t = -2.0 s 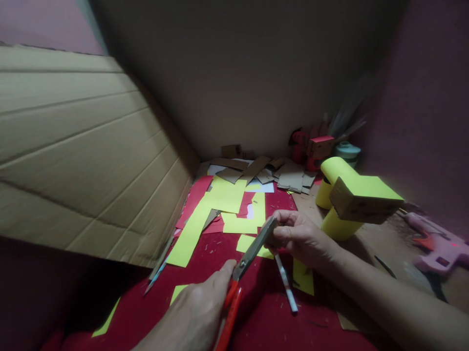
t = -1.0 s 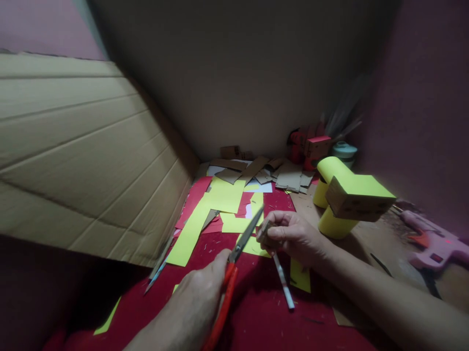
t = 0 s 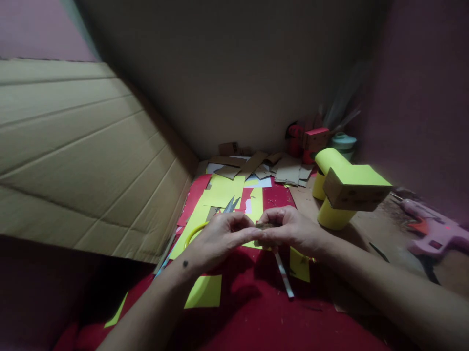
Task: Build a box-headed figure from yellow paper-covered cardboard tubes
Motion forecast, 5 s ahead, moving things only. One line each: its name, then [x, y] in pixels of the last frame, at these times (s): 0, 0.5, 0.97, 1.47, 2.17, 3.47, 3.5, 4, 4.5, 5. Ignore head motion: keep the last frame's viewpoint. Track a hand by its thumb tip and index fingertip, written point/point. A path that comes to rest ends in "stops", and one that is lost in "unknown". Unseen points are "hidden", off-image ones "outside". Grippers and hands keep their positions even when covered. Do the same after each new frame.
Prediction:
small brown cardboard piece: [262, 227] [267, 230] [267, 235] [255, 215] [261, 211] [255, 225] [255, 225] [256, 230] [257, 232] [252, 225]
left hand: [260, 229]/[256, 237] [266, 236]/[261, 244] [260, 227]/[250, 235] [250, 213]/[242, 222] [252, 217]/[250, 228] [251, 223]/[246, 222] [252, 223]/[246, 222] [257, 226]/[251, 228] [258, 226]/[256, 229] [252, 221]/[250, 217]
right hand: [255, 238]/[264, 234] [256, 247]/[259, 223] [264, 220]/[255, 215] [260, 210]/[252, 223] [257, 216]/[258, 227] [255, 230]/[260, 242] [254, 230]/[260, 242] [255, 234]/[260, 241] [252, 222]/[250, 239] [262, 214]/[258, 231]

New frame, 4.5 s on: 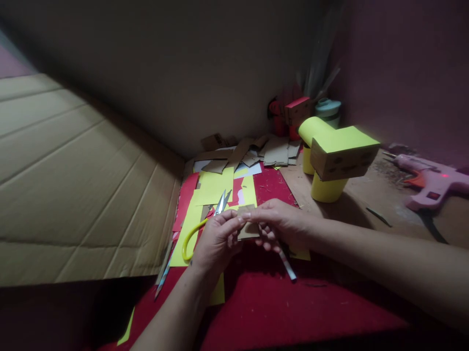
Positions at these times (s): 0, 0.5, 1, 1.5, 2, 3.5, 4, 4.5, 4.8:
small brown cardboard piece: [248, 223] [240, 218] [240, 219] [240, 217] [238, 219] [252, 216] stops
left hand: [248, 217]/[247, 220] [239, 214]/[239, 210] [238, 217]/[239, 210] [241, 214]/[236, 212] [240, 215]/[238, 212] [262, 227]/[257, 221] [261, 228]/[256, 219] [257, 230]/[254, 223] [256, 231]/[255, 219]
right hand: [239, 215]/[241, 232] [245, 205]/[246, 223] [243, 216]/[245, 218] [241, 217]/[246, 219] [245, 231]/[243, 219] [248, 219]/[254, 212] [247, 217]/[253, 210] [246, 217]/[249, 211] [247, 214]/[260, 209]

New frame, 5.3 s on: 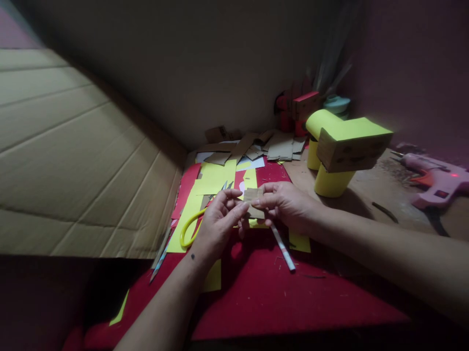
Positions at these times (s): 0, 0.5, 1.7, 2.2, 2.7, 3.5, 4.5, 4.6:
scissors with red and yellow handles: [215, 201] [215, 201] hidden [222, 231] [228, 228] [234, 226] stops
small brown cardboard piece: [254, 203] [247, 205] [253, 189] [261, 172] [261, 176] [260, 180] [258, 185] [259, 185]
left hand: [249, 203]/[244, 198] [250, 212]/[248, 208] unknown
right hand: [248, 203]/[259, 200] [246, 210]/[246, 200] [251, 190]/[246, 186] [256, 170]/[260, 170] [255, 175]/[253, 168] [254, 179]/[251, 173] [252, 187]/[251, 179] [252, 188]/[251, 180]

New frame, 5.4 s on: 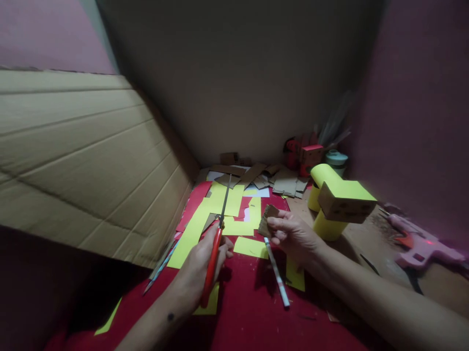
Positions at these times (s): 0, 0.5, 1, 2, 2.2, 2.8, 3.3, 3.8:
scissors with red and yellow handles: [221, 224] [245, 205] [240, 206] [229, 208] [231, 207] [209, 243] [228, 255] [233, 254]
small brown cardboard piece: [267, 220] [267, 222] [261, 228] [251, 233] [253, 234] [268, 232] [268, 234] [271, 235]
left hand: [230, 234]/[230, 248] [268, 233]/[254, 221] [259, 232]/[246, 212] [252, 229]/[239, 210] [253, 230]/[243, 212] [216, 263]/[224, 225] [230, 267]/[242, 243] [234, 266]/[247, 244]
right hand: [266, 221]/[268, 219] [264, 223]/[261, 219] [255, 231]/[257, 228] [251, 242]/[243, 244] [251, 239]/[243, 242] [269, 239]/[270, 247] [272, 245]/[278, 253] [271, 242]/[274, 249]

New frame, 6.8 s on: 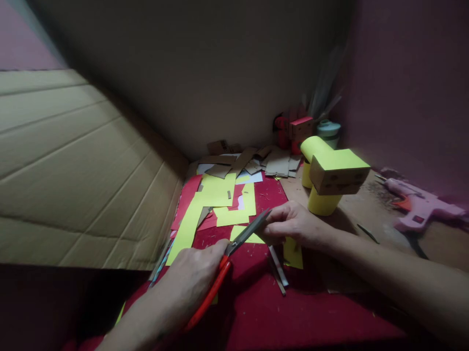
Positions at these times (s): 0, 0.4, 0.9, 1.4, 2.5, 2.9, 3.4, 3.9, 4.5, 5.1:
scissors with red and yellow handles: hidden [221, 238] [233, 198] [230, 207] [239, 222] [246, 226] [247, 226] [247, 226] [245, 223] [216, 218]
small brown cardboard piece: [262, 226] [259, 227] [258, 221] [256, 229] [268, 198] [270, 197] [269, 198] [269, 199] [269, 200] [262, 216]
right hand: [263, 235]/[262, 240] [260, 233]/[258, 236] [259, 228]/[253, 230] [259, 233]/[250, 236] [266, 197]/[265, 200] [267, 196]/[261, 195] [267, 198]/[262, 196] [266, 198]/[262, 196] [267, 198]/[264, 196] [259, 214]/[264, 218]

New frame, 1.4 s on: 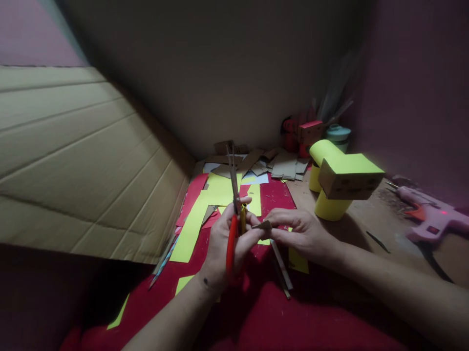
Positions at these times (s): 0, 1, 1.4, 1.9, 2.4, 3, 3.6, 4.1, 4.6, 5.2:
scissors with red and yellow handles: [237, 205] [245, 220] [252, 225] [253, 225] [253, 225] [251, 223] [221, 216] stops
small brown cardboard piece: [263, 228] [277, 198] [278, 197] [277, 198] [277, 199] [277, 200] [268, 216] [267, 238] [262, 231] [259, 228]
left hand: [267, 225]/[253, 201] [254, 234]/[251, 211] [257, 240]/[259, 217] [257, 239]/[259, 219] [253, 236]/[258, 224] [247, 236]/[248, 212] [227, 217]/[223, 211] [270, 238]/[260, 240] [261, 225]/[254, 232] [263, 222]/[257, 229]
right hand: [266, 232]/[257, 235] [274, 196]/[273, 200] [275, 195]/[269, 195] [275, 198]/[270, 196] [274, 198]/[269, 196] [275, 198]/[272, 196] [266, 214]/[270, 218] [262, 248]/[270, 256] [259, 239]/[259, 243] [261, 229]/[263, 230]

